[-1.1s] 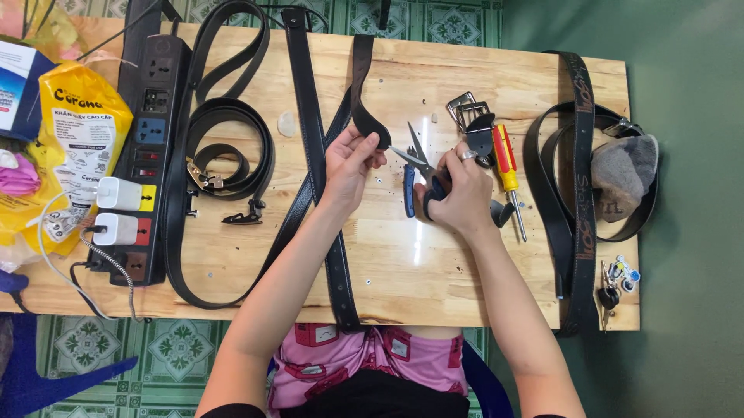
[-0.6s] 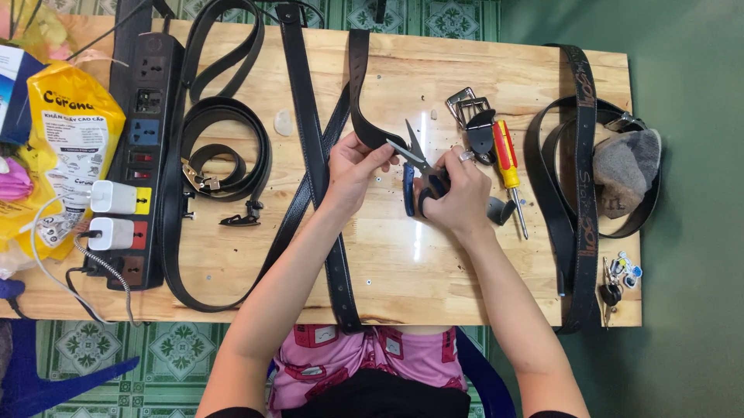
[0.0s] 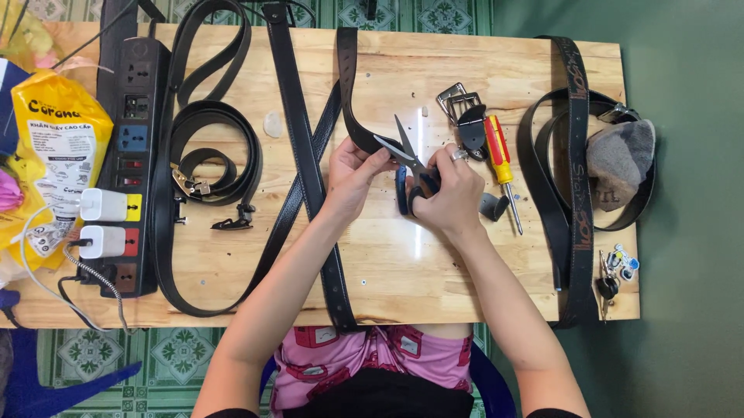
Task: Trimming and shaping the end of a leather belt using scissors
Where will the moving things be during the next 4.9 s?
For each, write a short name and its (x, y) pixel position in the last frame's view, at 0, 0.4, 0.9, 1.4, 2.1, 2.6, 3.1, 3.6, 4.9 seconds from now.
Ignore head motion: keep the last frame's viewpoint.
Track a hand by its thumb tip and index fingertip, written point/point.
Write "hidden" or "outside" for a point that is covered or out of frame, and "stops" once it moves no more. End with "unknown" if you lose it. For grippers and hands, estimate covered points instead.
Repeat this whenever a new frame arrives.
black leather belt with punched holes: (348, 98) (344, 97) (342, 99) (345, 97) (341, 99) (340, 98) (343, 96) (342, 101) (367, 100)
black-handled scissors: (417, 167) (416, 167) (428, 161) (416, 168) (413, 167) (427, 163) (415, 167) (419, 163) (440, 136)
left hand: (386, 150)/(380, 141) (386, 150)/(377, 140) (387, 147)/(378, 139) (386, 148)/(378, 139) (383, 149)/(375, 139) (385, 146)/(376, 138) (386, 148)/(376, 139) (389, 148)/(378, 139) (399, 165)/(377, 150)
right hand: (403, 179)/(431, 172) (406, 176)/(432, 174) (407, 174)/(436, 170) (403, 182)/(430, 173) (401, 179)/(427, 178) (407, 175)/(436, 175) (402, 180)/(429, 174) (408, 174)/(432, 177) (427, 165)/(458, 145)

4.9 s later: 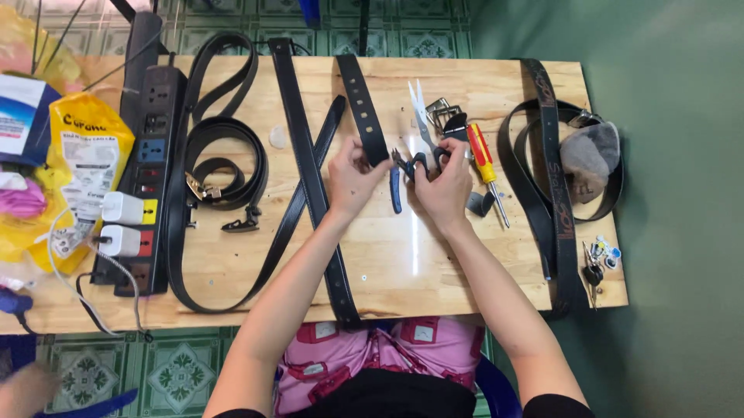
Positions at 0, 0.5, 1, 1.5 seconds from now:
black leather belt with punched holes: (362, 108) (361, 114) (365, 125) (382, 212)
black-handled scissors: (427, 137) (434, 138) (445, 137) (457, 131)
left hand: (392, 164)/(372, 151) (388, 164)/(381, 135) (373, 168)/(378, 152) (385, 405)/(409, 383)
right hand: (417, 164)/(443, 144) (423, 166)/(447, 146) (429, 160)/(445, 150) (444, 157)/(456, 144)

